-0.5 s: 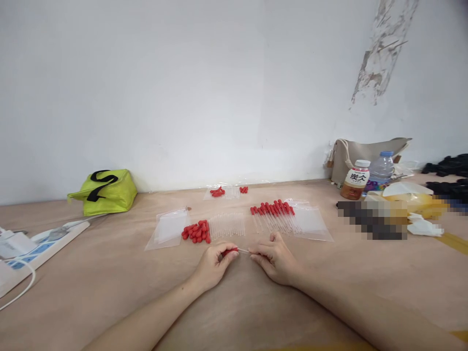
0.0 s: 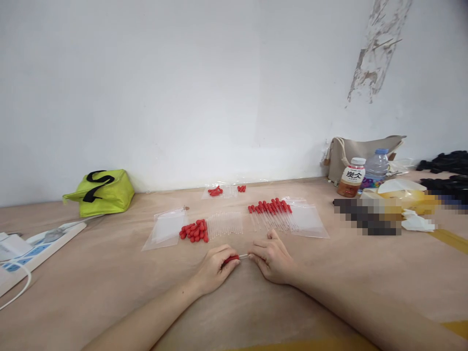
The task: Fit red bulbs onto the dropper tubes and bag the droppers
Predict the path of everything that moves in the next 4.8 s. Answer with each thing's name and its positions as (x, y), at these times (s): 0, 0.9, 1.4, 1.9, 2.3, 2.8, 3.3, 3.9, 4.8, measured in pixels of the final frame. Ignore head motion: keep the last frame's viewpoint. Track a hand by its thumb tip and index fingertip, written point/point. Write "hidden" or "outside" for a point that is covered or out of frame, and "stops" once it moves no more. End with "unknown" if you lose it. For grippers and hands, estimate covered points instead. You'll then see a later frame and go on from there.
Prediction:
red rubber bulb: (232, 258) (262, 206) hidden hidden hidden hidden hidden hidden hidden
clear dropper tube: (245, 255) (266, 215) hidden hidden hidden hidden hidden hidden hidden
clear dropper tube: hidden hidden hidden hidden hidden hidden (257, 214) (247, 244) (246, 253)
left hand: (238, 259)/(240, 263) (232, 256)/(237, 242) (233, 258)/(240, 248) (216, 233)/(216, 235) (201, 217)/(196, 220) (201, 214)/(195, 219) (227, 254)/(225, 256) (232, 249)/(234, 251) (240, 256)/(239, 261)
right hand: (253, 254)/(253, 260) (264, 215)/(264, 218) (258, 211)/(260, 212) (253, 217)/(254, 221) (240, 219)/(247, 219) (243, 220)/(245, 220) (257, 217)/(257, 222) (255, 247)/(249, 247) (254, 251)/(247, 254)

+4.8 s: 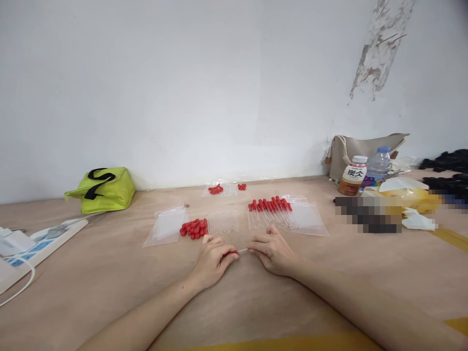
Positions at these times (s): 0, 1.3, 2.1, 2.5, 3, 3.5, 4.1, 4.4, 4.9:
red rubber bulb: (232, 253) (232, 252) (262, 203) hidden hidden hidden hidden hidden hidden
red rubber bulb: hidden hidden hidden hidden hidden hidden (186, 225) (186, 213) (233, 250)
clear dropper tube: hidden hidden hidden hidden hidden (267, 226) (265, 230) (264, 230) (258, 237)
left hand: (239, 253)/(238, 258) (239, 253)/(240, 255) (234, 255)/(241, 251) (234, 255)/(242, 248) (234, 256)/(242, 250) (185, 220)/(183, 221) (187, 221)/(185, 224) (182, 215)/(183, 217) (229, 245)/(231, 246)
right hand: (253, 248)/(247, 251) (248, 248)/(249, 257) (261, 207)/(262, 205) (254, 210)/(256, 213) (246, 215)/(247, 218) (269, 228)/(270, 231) (268, 231)/(268, 233) (268, 231)/(268, 234) (265, 238)/(263, 239)

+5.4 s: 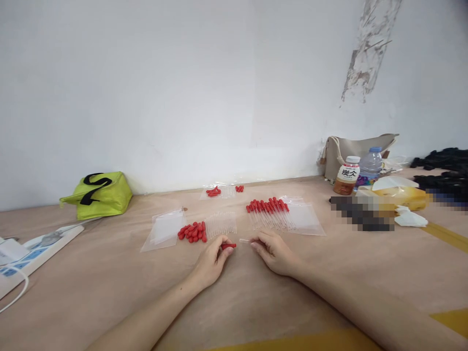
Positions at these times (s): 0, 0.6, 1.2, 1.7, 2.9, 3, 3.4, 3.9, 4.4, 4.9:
red rubber bulb: (229, 246) (231, 250) (234, 260) (232, 250) hidden hidden hidden hidden hidden hidden
clear dropper tube: (249, 241) (244, 248) (245, 257) (244, 252) hidden hidden hidden hidden hidden hidden
red rubber bulb: hidden hidden hidden hidden hidden hidden hidden (205, 221) (229, 252) (231, 250)
clear dropper tube: hidden hidden hidden hidden hidden hidden hidden hidden (254, 232) (246, 249)
left hand: (231, 247)/(233, 247) (237, 251)/(239, 255) (240, 260)/(239, 268) (231, 254)/(237, 240) (233, 257)/(237, 256) (221, 242)/(222, 244) (201, 228)/(194, 229) (203, 226)/(202, 226) (233, 258)/(236, 248) (234, 252)/(236, 253)
right hand: (255, 244)/(250, 246) (250, 251)/(244, 251) (249, 256)/(250, 263) (251, 250)/(249, 254) (239, 217)/(240, 216) (235, 220)/(238, 216) (237, 221)/(238, 216) (237, 218)/(239, 214) (261, 238)/(252, 235) (255, 251)/(248, 251)

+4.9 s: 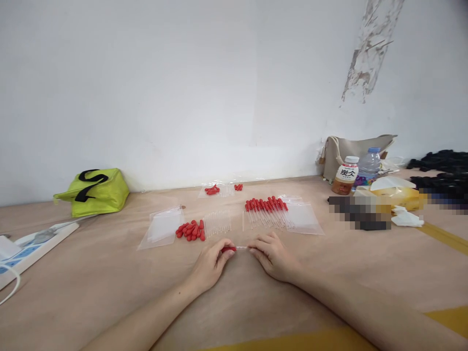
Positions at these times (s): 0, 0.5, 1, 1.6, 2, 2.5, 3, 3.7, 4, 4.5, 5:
red rubber bulb: (230, 249) (232, 253) (232, 258) (243, 223) (263, 203) hidden hidden hidden hidden hidden hidden
clear dropper tube: (245, 248) (243, 251) (243, 257) (254, 230) hidden hidden hidden hidden hidden hidden hidden
clear dropper tube: hidden hidden hidden hidden hidden hidden hidden (256, 236) (256, 235) (246, 241) (243, 247)
left hand: (233, 250)/(235, 252) (235, 254)/(239, 258) (236, 261)/(239, 264) (227, 254)/(232, 238) (230, 261)/(239, 253) (231, 260)/(240, 251) (218, 245)/(217, 248) (203, 236)/(200, 239) (222, 255)/(227, 253) (231, 246)/(232, 247) (232, 249)/(235, 249)
right hand: (254, 250)/(246, 250) (251, 251)/(243, 251) (248, 256)/(249, 262) (257, 232)/(255, 237) (265, 207)/(265, 208) (244, 215)/(248, 216) (240, 219)/(243, 221) (261, 239)/(264, 242) (262, 237)/(264, 241) (253, 244)/(248, 245) (251, 251)/(244, 249)

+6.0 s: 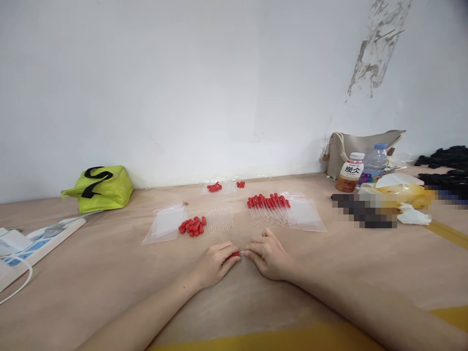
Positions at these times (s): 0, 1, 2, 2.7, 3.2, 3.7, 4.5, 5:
red rubber bulb: (235, 253) (274, 200) hidden hidden hidden hidden hidden hidden
clear dropper tube: hidden hidden hidden hidden (252, 214) (262, 218) stops
pile of red rubber bulbs: (193, 226) (193, 226) (198, 223) (202, 222) (209, 220) (213, 220) stops
left hand: (238, 256)/(240, 259) (232, 253)/(240, 243) (207, 222)/(205, 217) (211, 225)/(213, 216) (218, 222)/(220, 214) (222, 223)/(223, 214) (237, 209)/(232, 211) (213, 200)/(215, 199)
right hand: (247, 251)/(247, 256) (274, 205)/(274, 205) (234, 214)/(235, 213) (243, 216)/(245, 216) (256, 219)/(255, 215) (268, 222)/(265, 223) stops

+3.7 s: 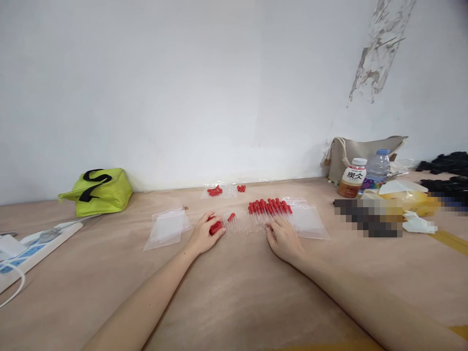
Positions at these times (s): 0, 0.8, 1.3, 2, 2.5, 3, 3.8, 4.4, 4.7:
red rubber bulb: (231, 217) (231, 217) (231, 217) (226, 197) (226, 217) (226, 251) (232, 243) (229, 247) (231, 254)
clear dropper tube: (264, 224) (263, 223) (263, 224) (262, 225) (264, 224) (262, 225) (247, 242) (242, 249) (245, 252)
left hand: (223, 229)/(224, 219) (239, 214)/(233, 216) (214, 205)/(216, 204) (229, 201)/(230, 198) (219, 221)/(222, 223) (226, 253)/(233, 249) (233, 249)/(226, 246) (234, 249)/(237, 249) (236, 256)/(239, 258)
right hand: (270, 229)/(267, 229) (270, 228)/(266, 228) (270, 229)/(266, 228) (269, 230)/(264, 229) (271, 229)/(266, 228) (268, 229)/(262, 228) (256, 247)/(252, 247) (252, 255)/(249, 257) (254, 253)/(249, 256)

